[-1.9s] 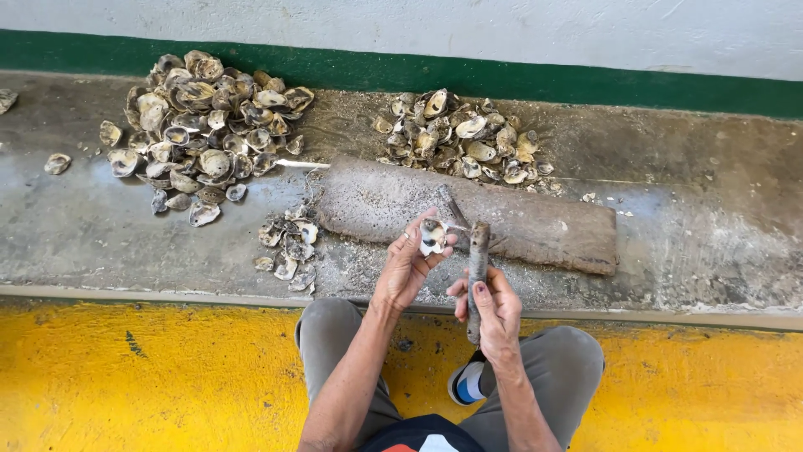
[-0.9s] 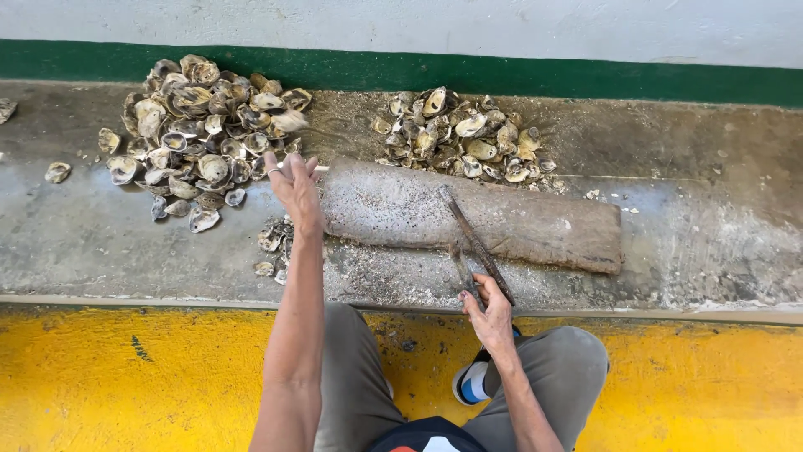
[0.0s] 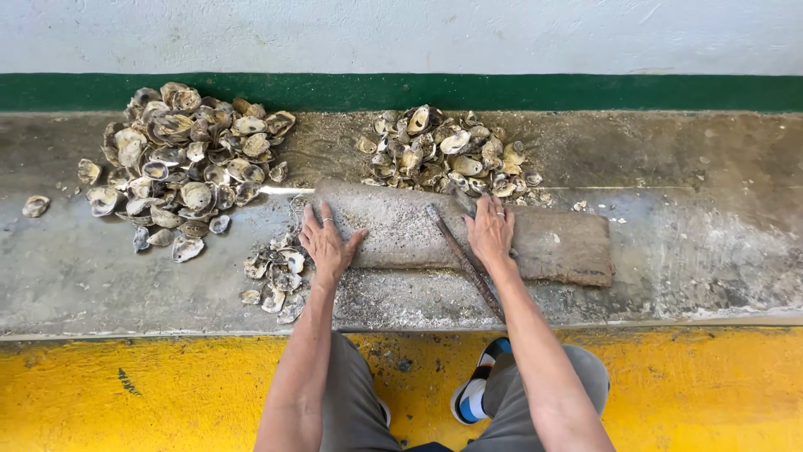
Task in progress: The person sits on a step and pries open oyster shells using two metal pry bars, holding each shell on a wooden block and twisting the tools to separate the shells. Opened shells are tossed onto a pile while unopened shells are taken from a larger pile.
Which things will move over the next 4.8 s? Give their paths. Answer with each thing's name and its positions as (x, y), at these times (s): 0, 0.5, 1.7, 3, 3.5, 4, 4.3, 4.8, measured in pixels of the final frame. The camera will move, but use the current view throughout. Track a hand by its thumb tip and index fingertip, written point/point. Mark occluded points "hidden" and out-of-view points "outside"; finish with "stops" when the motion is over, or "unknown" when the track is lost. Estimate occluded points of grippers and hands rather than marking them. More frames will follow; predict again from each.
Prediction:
short-handled punch tool with a spike: (469, 207) (468, 211) (449, 236) (387, 255) (375, 217) (402, 151) (406, 156) (431, 239)
long rusty metal bar: (464, 261) (464, 261) (464, 261) (441, 285) (451, 269) (451, 235) (456, 229) (468, 261)
left hand: (367, 233)/(320, 201) (369, 241)/(323, 214) (420, 263)/(412, 234) (398, 266)/(388, 258) (394, 216)/(391, 217) (415, 166)/(398, 161) (416, 170)/(399, 157) (425, 247)/(426, 236)
right hand: (466, 214)/(481, 197) (467, 221)/(481, 202) (447, 249)/(450, 241) (470, 300)/(481, 267) (460, 302)/(470, 284) (464, 300)/(476, 280) stops

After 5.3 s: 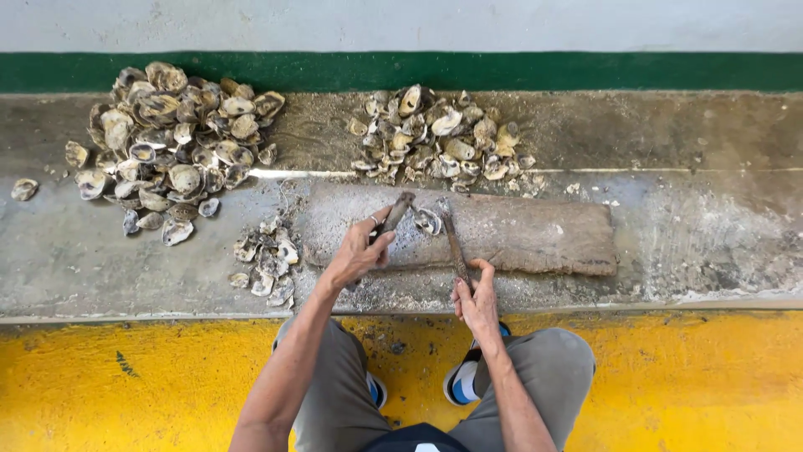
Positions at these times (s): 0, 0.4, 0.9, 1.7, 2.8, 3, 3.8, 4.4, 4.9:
short-handled punch tool with a spike: (389, 223) (396, 224) (391, 226) (404, 218) (414, 209) (418, 208) (417, 213) (415, 209) (415, 204)
long rusty metal bar: (457, 255) (456, 256) (458, 253) (457, 254) (438, 219) (450, 227) (445, 227) (444, 210) (456, 190)
left hand: (393, 234)/(388, 208) (399, 236)/(398, 213) (396, 239)/(395, 214) (405, 230)/(404, 210) (411, 221)/(408, 208) (410, 224)/(409, 207) (409, 216)/(407, 199) stops
right hand: (458, 281)/(470, 264) (458, 282)/(469, 265) (459, 281)/(472, 264) (459, 282)/(471, 264) (457, 247)/(460, 215) (463, 262)/(463, 229) (459, 253)/(457, 222) (455, 240)/(455, 212) (470, 237)/(474, 204)

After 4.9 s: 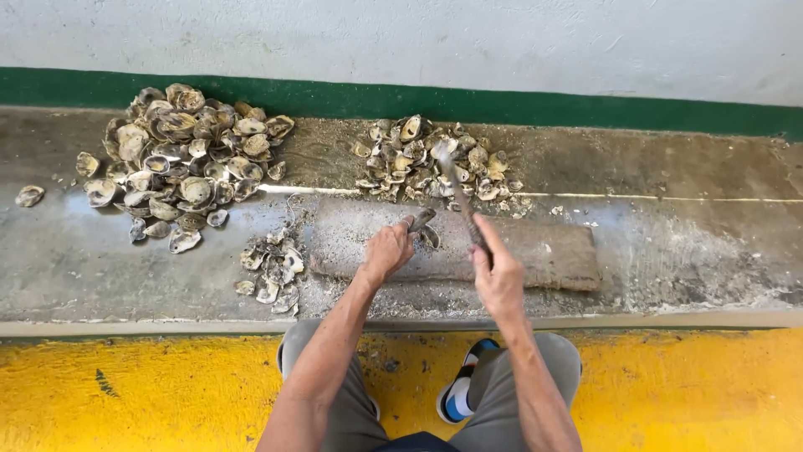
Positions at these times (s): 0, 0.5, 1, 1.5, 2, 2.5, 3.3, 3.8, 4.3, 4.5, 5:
long rusty metal bar: (463, 205) (449, 245) (474, 186) (453, 229) (461, 205) (466, 239) (484, 239) (499, 230) (514, 216) (511, 221) (513, 213)
right hand: (475, 248)/(478, 218) (457, 264)/(457, 232) (476, 238)/(484, 207) (457, 265)/(456, 236) (457, 250)/(461, 218) (460, 270)/(462, 242) (473, 277)/(477, 249) (479, 289)/(483, 261) (468, 316)/(471, 289) (466, 318)/(470, 289) (476, 311)/(481, 281)

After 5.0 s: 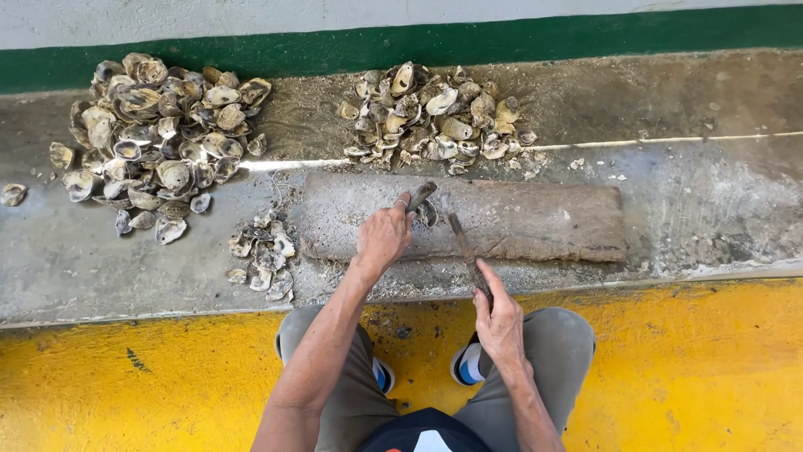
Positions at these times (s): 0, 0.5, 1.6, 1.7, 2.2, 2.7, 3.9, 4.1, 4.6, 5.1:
short-handled punch tool with a spike: (417, 200) (421, 197) (419, 200) (417, 200) (415, 244) (427, 231) (456, 228) (447, 230) (430, 242) (428, 243)
long rusty metal bar: (470, 259) (449, 186) (454, 222) (450, 224) (445, 229) (449, 217) stops
dark-rimmed oyster shell: (425, 213) (425, 213) (425, 213) (425, 213) (425, 213) (417, 218) (412, 228) (406, 229) (325, 202) (339, 216)
left hand: (412, 213)/(405, 200) (414, 213)/(408, 208) (409, 216)/(405, 206) (410, 217)/(404, 201) (415, 238)/(417, 223) (408, 225)/(406, 206) (423, 235)/(401, 216) (415, 237)/(391, 217) (332, 206)/(312, 200) (343, 220)/(326, 211)
right hand: (477, 293)/(481, 260) (468, 237)/(472, 207) (472, 251)/(475, 223) (470, 254)/(473, 225) (454, 263)/(461, 238) (426, 255)/(435, 229) (460, 252)/(466, 227) (450, 256)/(455, 232) (445, 266)/(448, 247) (441, 267)/(445, 244)

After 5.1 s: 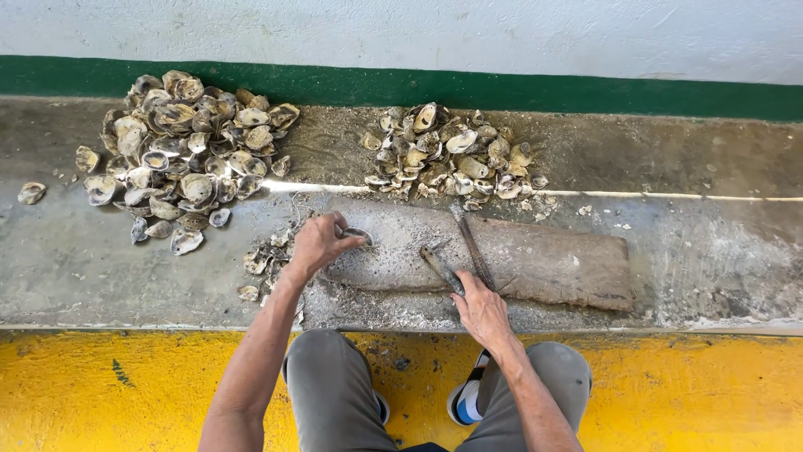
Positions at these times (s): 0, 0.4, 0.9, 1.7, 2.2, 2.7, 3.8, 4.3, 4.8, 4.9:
short-handled punch tool with a spike: (443, 270) (443, 271) (442, 268) (471, 258) (459, 259) (456, 264) (428, 272) (424, 265) (421, 262) (418, 261)
long rusty metal bar: (474, 251) (474, 251) (474, 251) (474, 251) (474, 251) (474, 251) (476, 260) (487, 258) (466, 258) (453, 268)
dark-rimmed oyster shell: (356, 237) (246, 156) (276, 178) stops
left hand: (361, 241)/(344, 232) (284, 155)/(253, 143) (377, 189)/(367, 179) (435, 255)/(432, 237) (438, 255)/(433, 238) (438, 277)/(433, 260) (425, 306)/(414, 273) (412, 287)/(409, 267) (408, 279)/(406, 262) (408, 279)/(406, 262)
right hand: (455, 294)/(459, 272) (455, 294)/(458, 274) (456, 290)/(460, 268) (477, 271)/(468, 266) (467, 279)/(464, 270) (459, 283)/(459, 274) (476, 280)/(485, 261) (498, 281)/(501, 272) (479, 286)/(484, 256) (471, 288)/(472, 259)

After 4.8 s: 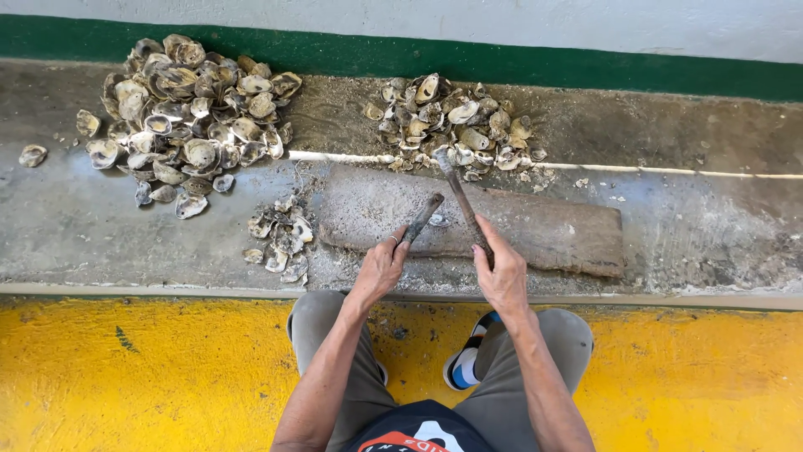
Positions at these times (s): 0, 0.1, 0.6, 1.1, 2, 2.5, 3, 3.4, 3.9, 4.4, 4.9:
long rusty metal bar: (465, 207) (452, 218) (454, 232) (455, 215) (465, 207) (462, 211) (460, 221) (456, 214) (449, 213) (452, 210) (460, 202)
right hand: (475, 247)/(481, 217) (467, 250)/(469, 221) (463, 257)/(465, 226) (470, 248)/(468, 216) (477, 248)/(479, 214) (476, 250)/(477, 220) (472, 251)/(472, 220) (470, 254)/(471, 223) (468, 245)/(470, 218) stops

